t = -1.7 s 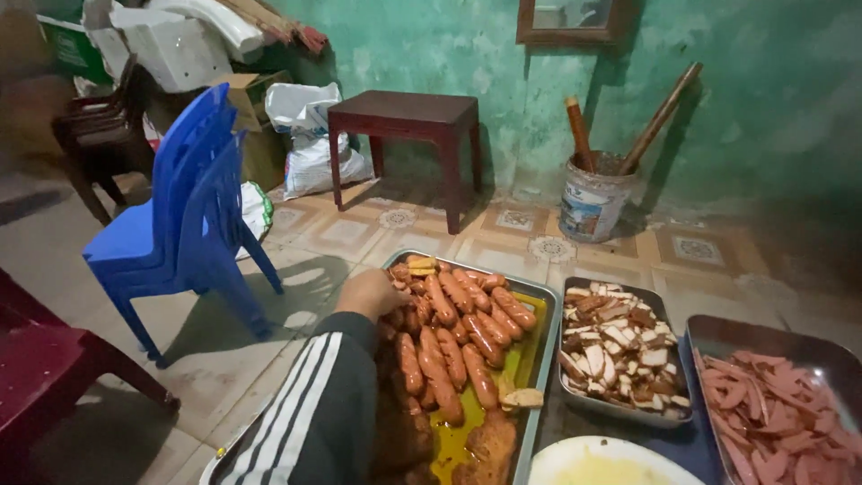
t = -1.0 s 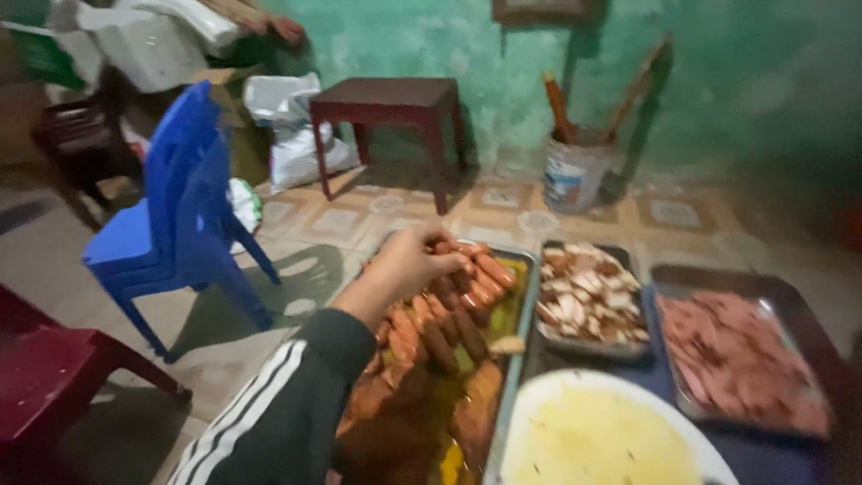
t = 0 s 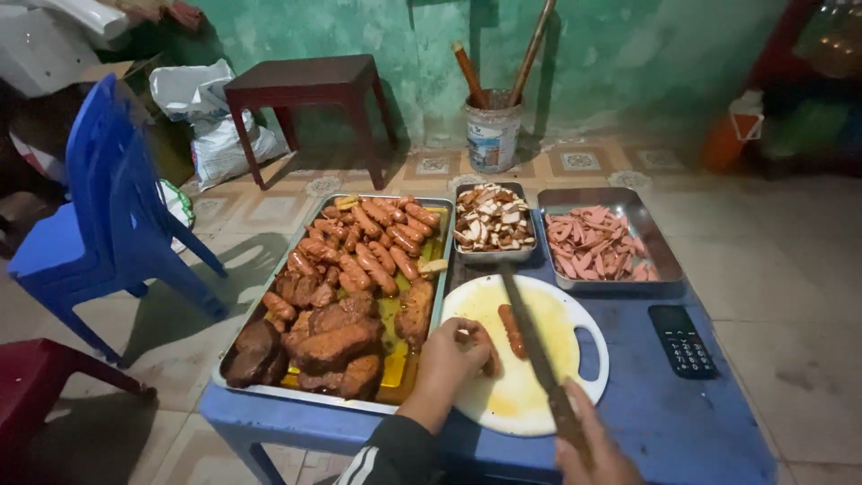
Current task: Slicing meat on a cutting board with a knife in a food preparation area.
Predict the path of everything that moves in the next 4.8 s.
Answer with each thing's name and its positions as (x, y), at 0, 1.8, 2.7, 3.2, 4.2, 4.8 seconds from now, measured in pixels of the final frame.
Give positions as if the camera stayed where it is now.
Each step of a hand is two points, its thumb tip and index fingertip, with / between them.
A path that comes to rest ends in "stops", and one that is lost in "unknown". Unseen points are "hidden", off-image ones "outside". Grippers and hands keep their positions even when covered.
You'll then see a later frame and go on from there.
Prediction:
long kitchen knife: (539, 357) (550, 426) (526, 408) (530, 402) (525, 402) (532, 408)
small reddish-brown sausage: (486, 350) (494, 353) (495, 381) stops
left hand: (482, 348)/(478, 333) (479, 338)/(464, 319) (487, 373)/(485, 373) (493, 371)/(497, 362) (492, 375)/(487, 370) (491, 373)/(487, 367)
right hand: (553, 437)/(574, 377) outside/(585, 465) outside/(561, 439) outside/(563, 430) outside/(555, 438) outside/(569, 435)

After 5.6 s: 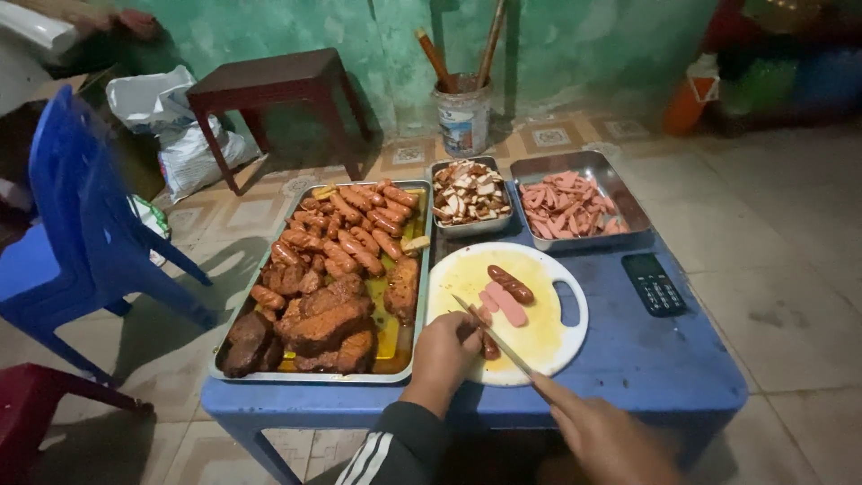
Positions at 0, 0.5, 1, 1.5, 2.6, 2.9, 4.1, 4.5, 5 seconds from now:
long kitchen knife: (506, 350) (523, 366) (527, 357) (512, 356) (513, 359) (527, 363) (520, 358) (515, 357) (528, 370)
right hand: (551, 414)/(528, 372) (588, 443)/(566, 386) (585, 429)/(564, 371) (564, 421)/(542, 374) (565, 422)/(542, 377) (585, 440)/(561, 383) (571, 423)/(550, 370) (567, 428)/(546, 376) (588, 439)/(567, 387)

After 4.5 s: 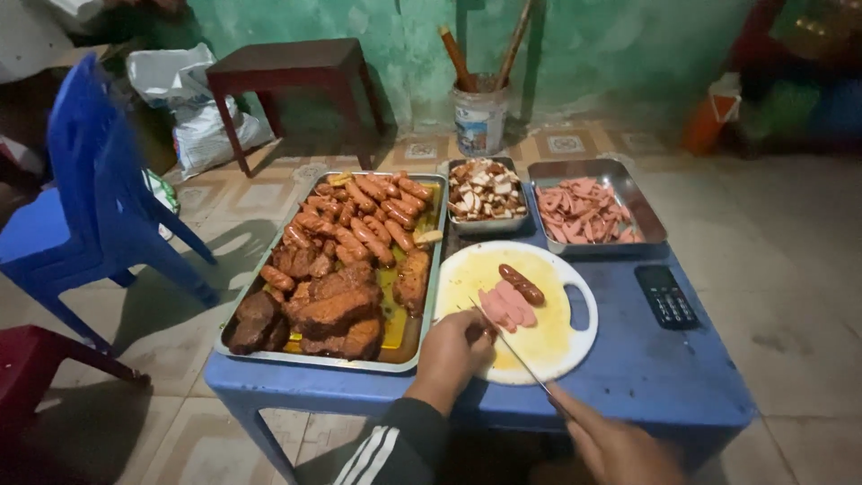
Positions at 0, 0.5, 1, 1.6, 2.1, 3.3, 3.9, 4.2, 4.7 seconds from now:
long kitchen knife: (520, 358) (532, 372) (526, 354) (526, 369) (510, 358) (520, 385) (496, 376) (525, 328) (507, 348)
small reddish-brown sausage: (482, 330) (483, 331) (481, 330) (481, 330) (481, 335) hidden (519, 289) (485, 307) (484, 334)
left hand: (488, 338)/(488, 335) (488, 337)/(486, 334) (487, 334)/(484, 335) (487, 338)/(481, 339) (481, 341)/(483, 341) (509, 318)/(524, 303) (498, 282)/(500, 277) (481, 306)/(484, 311) (479, 330)/(480, 331)
right hand: (569, 433)/(550, 379) (589, 446)/(570, 393) (577, 419)/(562, 378) (586, 423)/(564, 392) (557, 419)/(540, 375) (553, 440)/(540, 408) (548, 437)/(529, 395) (572, 384)/(557, 354) (540, 422)/(530, 371)

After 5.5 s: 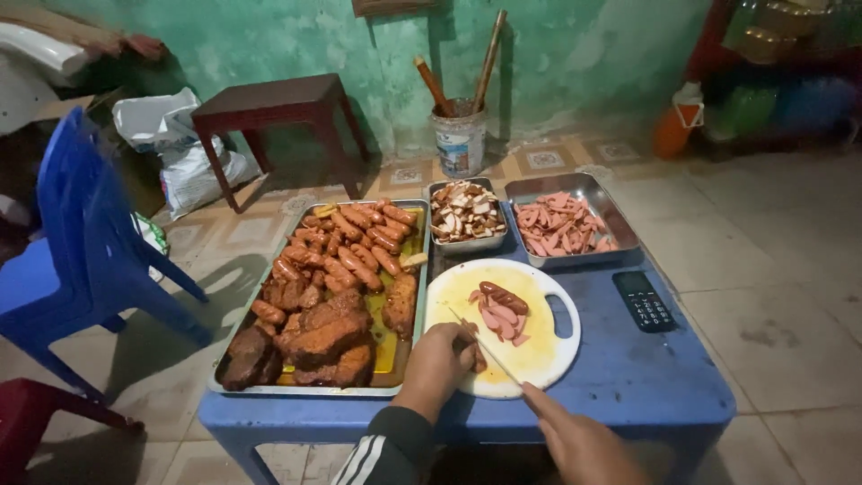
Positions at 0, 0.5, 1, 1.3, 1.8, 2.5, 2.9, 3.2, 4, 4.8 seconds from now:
long kitchen knife: (496, 361) (488, 354) (486, 356) (509, 380) (507, 378) (499, 369) (502, 364) (488, 360) (513, 350) (511, 344)
left hand: (473, 349)/(473, 351) (468, 350)/(466, 346) (467, 351)/(466, 349) (467, 351)/(467, 350) (473, 359)/(470, 350) (471, 357)/(473, 350) (471, 357)/(468, 352) (468, 358)/(471, 355) (466, 320)/(466, 318) (485, 291)/(489, 282)
right hand: (540, 427)/(523, 380) (535, 419)/(515, 377) (532, 419)/(511, 377) (560, 459)/(542, 395) (560, 450)/(540, 391) (549, 434)/(531, 390) (558, 432)/(538, 384) (539, 418)/(518, 382) (558, 409)/(541, 373) unknown

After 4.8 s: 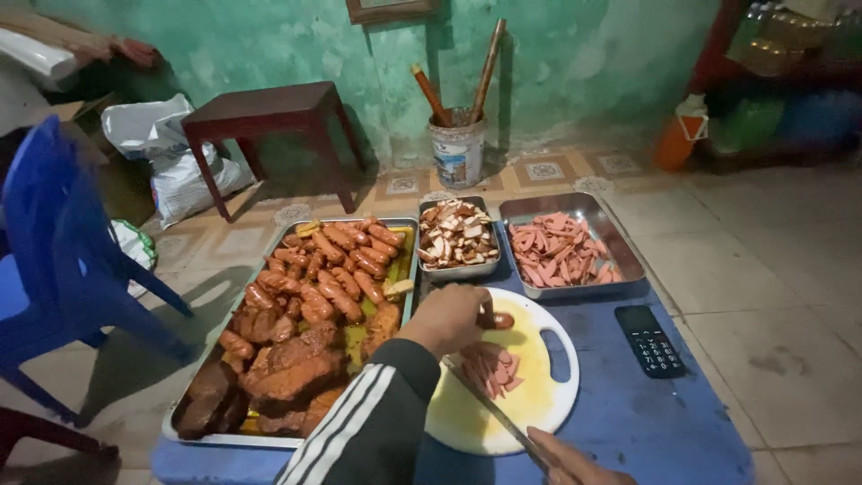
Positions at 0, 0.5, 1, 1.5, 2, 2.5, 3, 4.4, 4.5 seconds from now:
long kitchen knife: (504, 388) (503, 384) (503, 408) (480, 390) (486, 398) (535, 436) (521, 405) (500, 407) (495, 411)
small reddish-brown sausage: (493, 321) (473, 385) (475, 386) (473, 383) (471, 380) (465, 377) (462, 337) (464, 395) (466, 395)
left hand: (478, 324)/(482, 314) (466, 394)/(470, 380) (482, 389)/(475, 368) (477, 392)/(471, 379) (481, 393)/(465, 385) (465, 369)/(454, 364) (472, 347)/(464, 349) (455, 388)/(462, 377) (456, 388)/(461, 383)

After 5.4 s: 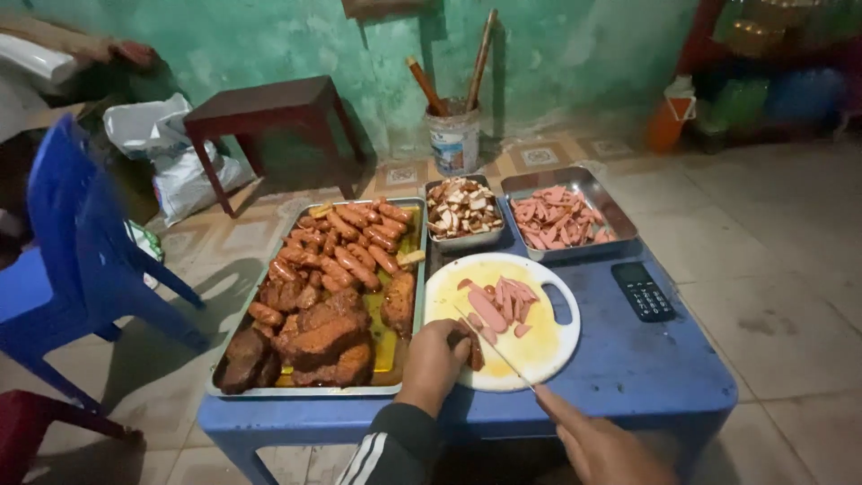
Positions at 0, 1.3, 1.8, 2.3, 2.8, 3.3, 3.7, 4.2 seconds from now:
long kitchen knife: (504, 358) (495, 363) (509, 374) (508, 375) (486, 354) (514, 363) (488, 358) (505, 368)
left hand: (464, 345)/(467, 339) (462, 347)/(464, 346) (462, 348)/(464, 345) (459, 348)/(461, 349) (459, 354)/(464, 358) (476, 355)/(467, 353) (477, 358)/(473, 354) (474, 360)/(471, 363)
right hand: (556, 440)/(538, 382) (545, 437)/(524, 385) (566, 454)/(544, 394) (559, 444)/(535, 391) (542, 428)/(517, 385) (564, 430)/(542, 382) (545, 431)/(521, 382) (569, 443)/(545, 392)

